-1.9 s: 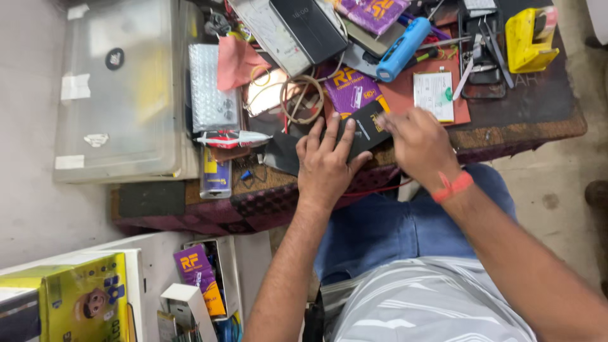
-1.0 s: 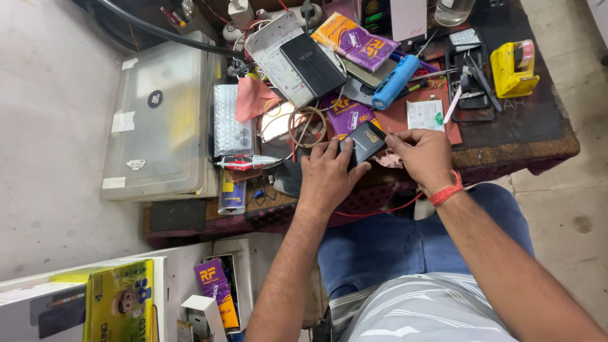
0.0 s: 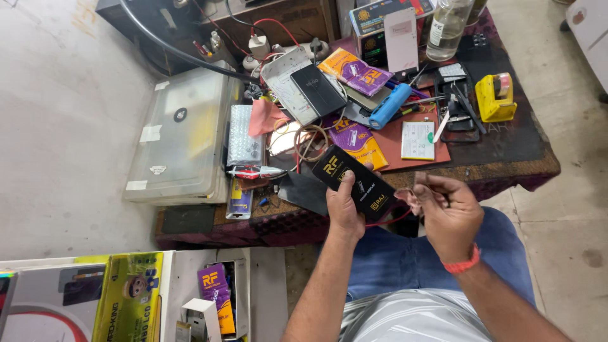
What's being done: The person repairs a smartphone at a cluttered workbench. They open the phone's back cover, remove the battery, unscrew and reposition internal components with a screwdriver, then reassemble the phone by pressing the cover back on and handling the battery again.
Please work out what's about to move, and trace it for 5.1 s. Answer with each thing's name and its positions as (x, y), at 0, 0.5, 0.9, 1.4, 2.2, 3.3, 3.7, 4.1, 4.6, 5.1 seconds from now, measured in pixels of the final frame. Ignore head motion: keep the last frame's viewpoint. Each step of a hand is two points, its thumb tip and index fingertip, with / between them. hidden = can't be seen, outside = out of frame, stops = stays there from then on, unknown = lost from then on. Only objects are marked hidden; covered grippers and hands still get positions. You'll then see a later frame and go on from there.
opened smartphone: (354, 182) (388, 205) (382, 209) (360, 197) (368, 182) (362, 180) (366, 185) (369, 186) (373, 186) (377, 187)
small pink wiping rag: (409, 198) (395, 164) (390, 188) (388, 222) (303, 65) stops
left hand: (351, 171)/(359, 165) (388, 191)/(383, 176) (364, 192)/(375, 180) (317, 187)/(367, 176) (333, 175)/(358, 158) (342, 182)/(350, 154) (347, 183)/(360, 155) (352, 182)/(365, 155) (356, 181)/(368, 155) (359, 181)/(373, 156)
right hand: (416, 190)/(423, 176) (399, 179)/(401, 172) (393, 203)/(392, 194) (378, 255)/(370, 245) (413, 138)/(443, 129) (366, 196)/(383, 173) (367, 194)/(373, 185) (367, 193)/(367, 178) stops

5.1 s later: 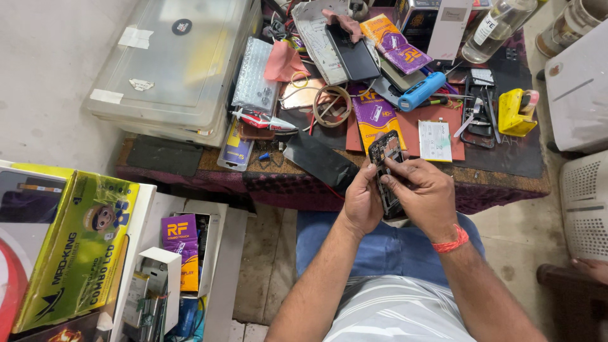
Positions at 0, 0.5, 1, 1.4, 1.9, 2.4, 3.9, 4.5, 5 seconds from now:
opened smartphone: (390, 173) (393, 174) (394, 175) (396, 176) (399, 181) (391, 170) (380, 168) (380, 159) (383, 165)
red and white glue tube: (263, 120) (263, 120) (263, 120) (263, 120) (263, 120) (263, 120) (263, 120) (241, 112) (505, 142)
left hand: (373, 163)/(391, 142) (374, 165)/(394, 144) (378, 166)/(393, 141) (381, 168)/(392, 139) (374, 164)/(392, 147) (392, 184)/(384, 140) (381, 178)/(374, 143) (379, 174)/(369, 148) (385, 172)/(376, 139)
right hand: (384, 179)/(389, 158) (386, 180)/(391, 160) (388, 182)/(393, 161) (392, 183)/(392, 164) (412, 166)/(409, 155) (421, 149)/(456, 134) (494, 130)/(501, 133) (244, 122)/(251, 107) (497, 147)/(529, 114)

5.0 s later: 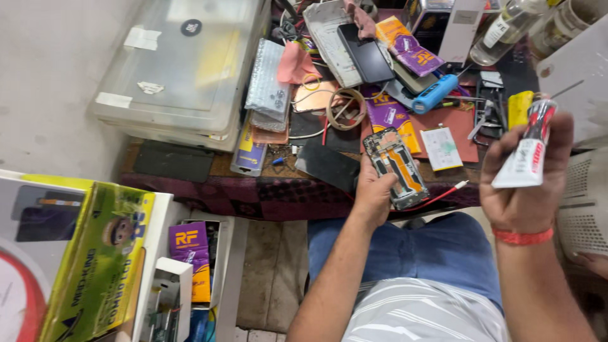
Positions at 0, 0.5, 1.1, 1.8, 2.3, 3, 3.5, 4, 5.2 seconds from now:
red and white glue tube: (528, 147) (459, 186) (448, 198) (498, 167) (447, 172) (434, 182) (443, 195) (450, 186) (429, 178)
right hand: (519, 152)/(550, 120) (433, 174)/(442, 171) (430, 179)/(441, 183) (510, 157)/(470, 145) (435, 158)/(433, 149) (431, 167)/(438, 163) (435, 182)/(442, 173) (438, 177)/(437, 160) (426, 164)/(425, 151)

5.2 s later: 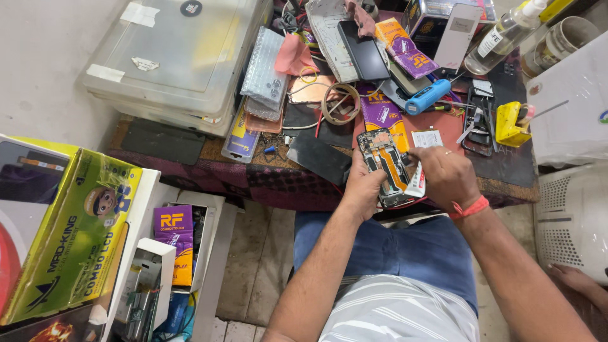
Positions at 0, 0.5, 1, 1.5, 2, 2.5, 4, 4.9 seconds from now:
opened smartphone: (386, 168) (385, 169) (384, 167) (383, 167) (380, 167) (381, 167) (363, 172) (381, 167)
white phone battery: (427, 140) (427, 140) (427, 140) (427, 140) (427, 140) (427, 140) (427, 140) (385, 174)
red and white glue tube: (415, 178) (419, 168) (421, 174) (418, 195) (400, 185) (404, 212) (289, 114) (289, 114)
left hand: (388, 175)/(379, 142) (385, 174)/(377, 138) (349, 147)/(382, 141) (341, 145)/(380, 138) (338, 147)/(375, 136) (338, 146)/(374, 134) (350, 151)/(363, 136) (350, 148)/(381, 141)
right hand: (413, 164)/(414, 151) (416, 155)/(420, 143) (405, 160)/(410, 150) (412, 188)/(408, 172) (393, 177)/(393, 161) (403, 197)/(396, 186) (370, 122)/(369, 101) (387, 168)/(392, 154)

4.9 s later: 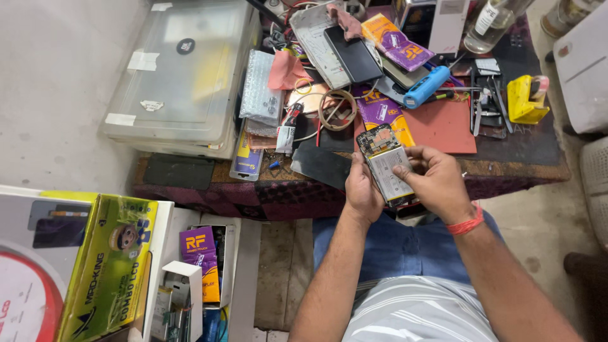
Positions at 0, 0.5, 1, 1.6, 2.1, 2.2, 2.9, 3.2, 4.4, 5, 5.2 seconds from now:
left hand: (356, 151)/(386, 141) (359, 149)/(387, 138) (396, 167)/(387, 142) (400, 170)/(391, 142) (400, 169)/(389, 139) (399, 170)/(390, 141) (399, 169)/(389, 141) (400, 169)/(390, 140) (393, 173)/(384, 142) (385, 169)/(375, 138) (385, 169)/(376, 140)
right hand: (394, 167)/(399, 152) (391, 167)/(402, 148) (425, 150)/(423, 144) (405, 146)/(405, 139) (411, 144)/(406, 139) (409, 143)/(406, 138) (410, 151)/(411, 138) (405, 156)/(403, 144) (393, 148)/(400, 134) (403, 115)/(412, 106) (394, 106)/(394, 94)

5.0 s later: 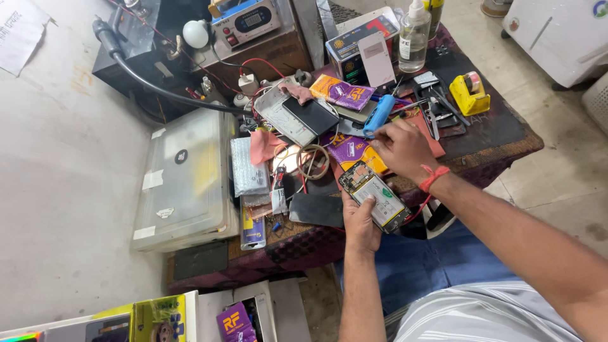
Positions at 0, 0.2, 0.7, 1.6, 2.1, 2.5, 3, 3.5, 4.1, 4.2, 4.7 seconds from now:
opened smartphone: (374, 197) (374, 196) (373, 195) (445, 167) (451, 177) (463, 175) (500, 182) (518, 179) (489, 179) (488, 178) (413, 157)
white phone battery: (378, 200) (377, 200) (378, 199) hidden hidden hidden hidden hidden hidden hidden (423, 157)
black screen protector with yellow logo: (316, 210) (316, 210) (316, 210) hidden hidden (237, 141) (244, 131) stops
purple and orange RF packet: (354, 153) (354, 153) (354, 153) (354, 153) (354, 153) (354, 153) (352, 151) (374, 189) (268, 140) (292, 130) (370, 166)
left hand: (374, 196)/(356, 172) (374, 196)/(357, 173) (374, 195)/(358, 172) (392, 211)/(384, 194) (361, 266)/(360, 250) (314, 172)/(283, 145) (350, 171)/(349, 164) (409, 201)/(409, 200) (275, 146)/(274, 144) (311, 145)/(309, 140) (376, 195)/(343, 167)
right hand: (369, 145)/(375, 135) (359, 141)/(355, 132) (356, 139)/(361, 138) (444, 193)/(458, 176) (466, 209)/(469, 186) (474, 204)/(480, 180) (514, 209)/(518, 163) (536, 209)/(534, 164) (505, 208)/(503, 160) (503, 209)/(504, 160) (436, 180)/(427, 136)

